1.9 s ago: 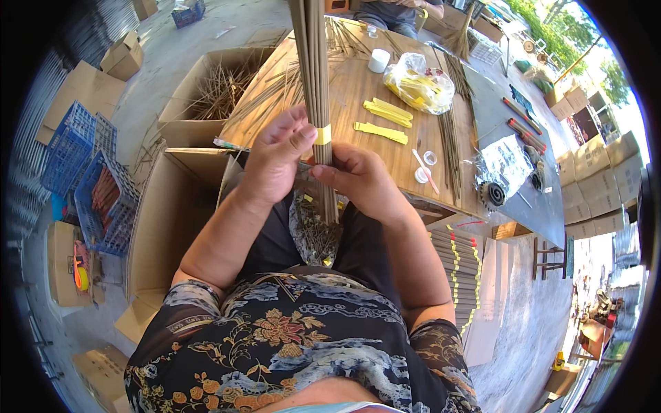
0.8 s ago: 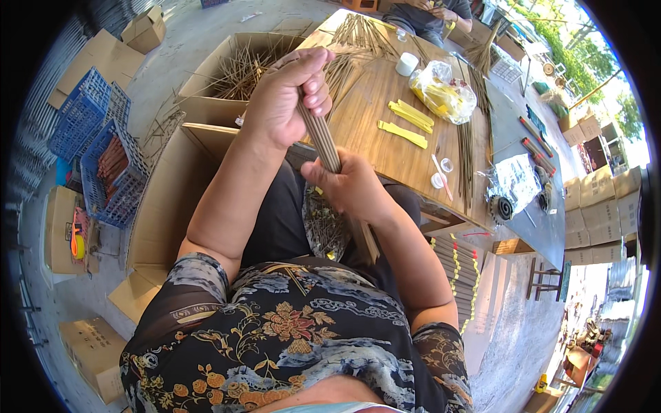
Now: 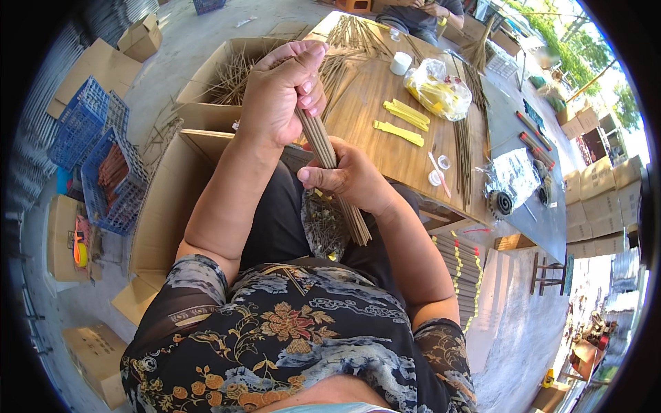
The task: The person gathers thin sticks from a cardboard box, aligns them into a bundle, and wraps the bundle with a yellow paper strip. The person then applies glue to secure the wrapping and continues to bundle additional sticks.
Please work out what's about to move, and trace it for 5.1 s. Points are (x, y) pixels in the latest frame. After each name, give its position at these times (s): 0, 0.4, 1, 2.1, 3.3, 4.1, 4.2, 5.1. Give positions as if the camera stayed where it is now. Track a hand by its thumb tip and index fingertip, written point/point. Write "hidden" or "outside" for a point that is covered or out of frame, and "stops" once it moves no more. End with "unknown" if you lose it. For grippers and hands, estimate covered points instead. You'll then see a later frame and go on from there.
bundle of thin brown sticks: (326, 155) (327, 159) (324, 145) (322, 128) (335, 143) (342, 154) (338, 161) (340, 152)
left hand: (315, 48)/(327, 50) (308, 44)/(324, 43) (336, 64)/(351, 62) (355, 95)/(352, 98) (396, 108)/(385, 76) (362, 68)/(362, 75) (355, 69)/(363, 77) (278, 41)/(330, 40)
right hand: (300, 175)/(307, 163) (334, 153)/(343, 115) (303, 151)/(305, 155) (306, 154)/(311, 137) (388, 154)/(400, 116) (323, 162)/(324, 160) (319, 170)/(318, 167) (323, 151)/(323, 145)

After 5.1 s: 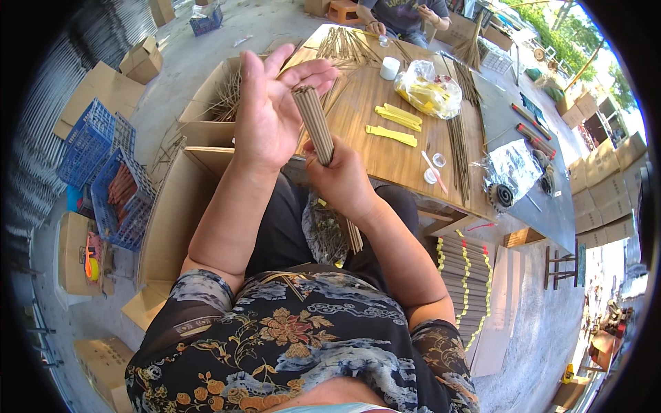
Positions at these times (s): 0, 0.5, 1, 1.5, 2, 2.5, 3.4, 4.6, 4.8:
bundle of thin brown sticks: (326, 155) (315, 118) (332, 113) (284, 225) (285, 233) (289, 231) (280, 200) (277, 211) (278, 215)
yellow paper strip: hidden hidden hidden hidden hidden hidden (383, 133) (320, 191) (312, 184)
left hand: (252, 58)/(303, 52) (350, 107)/(339, 101) (346, 123)/(335, 104) (343, 203)/(350, 191) (325, 183)/(329, 209) (319, 190)/(328, 215) (306, 167)/(309, 184) (303, 176)/(315, 187) (304, 179)/(316, 189)
right hand: (310, 155)/(311, 150) (308, 155)/(315, 132) (346, 146)/(361, 111) (340, 166)/(345, 169) (331, 178)/(327, 185) (327, 198)/(323, 192) (393, 137)/(392, 137) (312, 182)/(313, 187) (311, 184)/(314, 194)

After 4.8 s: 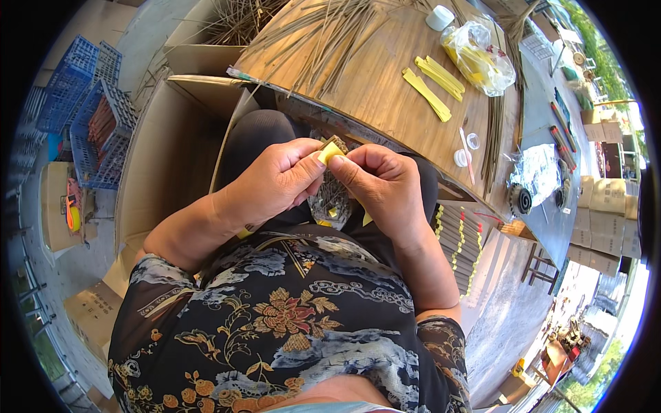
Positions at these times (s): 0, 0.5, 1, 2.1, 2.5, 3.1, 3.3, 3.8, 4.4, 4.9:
bundle of thin brown sticks: (283, 196) (283, 198) (283, 198) (311, 211) (320, 223) (322, 229) (322, 220) (317, 208) (319, 207) (317, 201)
yellow paper strip: (336, 160) (349, 185) (354, 189) (333, 156) (346, 173) (349, 187) (349, 164) (350, 169) (356, 178) (352, 168)
left hand: (326, 154)/(338, 163) (321, 153)/(339, 159) (323, 148)/(331, 177) (339, 181)/(353, 154) (353, 194)/(351, 141) (357, 198)/(355, 160) (356, 187)/(354, 152) (346, 177)/(339, 143) (351, 173)/(343, 146) (348, 172)/(334, 133)
right hand: (335, 164)/(336, 173) (335, 161)/(336, 176) (334, 166)/(341, 176) (351, 189)/(340, 185) (355, 207)/(348, 194) (363, 215)/(352, 195) (359, 201)/(356, 160) (352, 197)/(369, 196) (353, 196)/(368, 200) (359, 182)/(376, 188)

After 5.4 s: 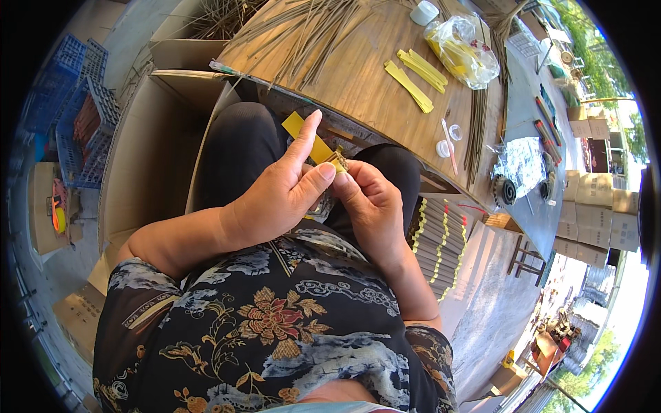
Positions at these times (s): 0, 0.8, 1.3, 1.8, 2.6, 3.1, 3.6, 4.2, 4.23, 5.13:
bundle of thin brown sticks: (299, 196) (305, 225) (302, 227) (306, 235) (290, 208) (298, 206) (337, 231) (410, 180) (408, 174) (402, 142)
yellow paper strip: (318, 149) (334, 193) (336, 219) (340, 237) (329, 170) (331, 180) (382, 196) (450, 152) (450, 138) (438, 92)
pink glue applicator stick: (449, 146) (449, 146) (449, 146) (449, 146) (449, 146) (449, 146) (449, 146) (449, 136) (449, 136) (412, 122)
left hand: (331, 170)/(317, 120) (342, 210)/(342, 155) (327, 202)/(346, 165) (351, 209)/(369, 191) (317, 165)/(329, 167) (318, 165)/(339, 172) (380, 197)/(393, 178) (461, 142)/(449, 148) (460, 130)/(448, 135) (429, 74)/(445, 91)
right hand: (335, 178)/(329, 174) (350, 217)/(344, 204) (347, 222)/(342, 209) (353, 240)/(344, 230) (326, 190)/(340, 187) (333, 200)/(356, 189) (374, 227)/(395, 172) (468, 166)/(481, 138) (481, 158)/(487, 136) (454, 166)/(452, 150)

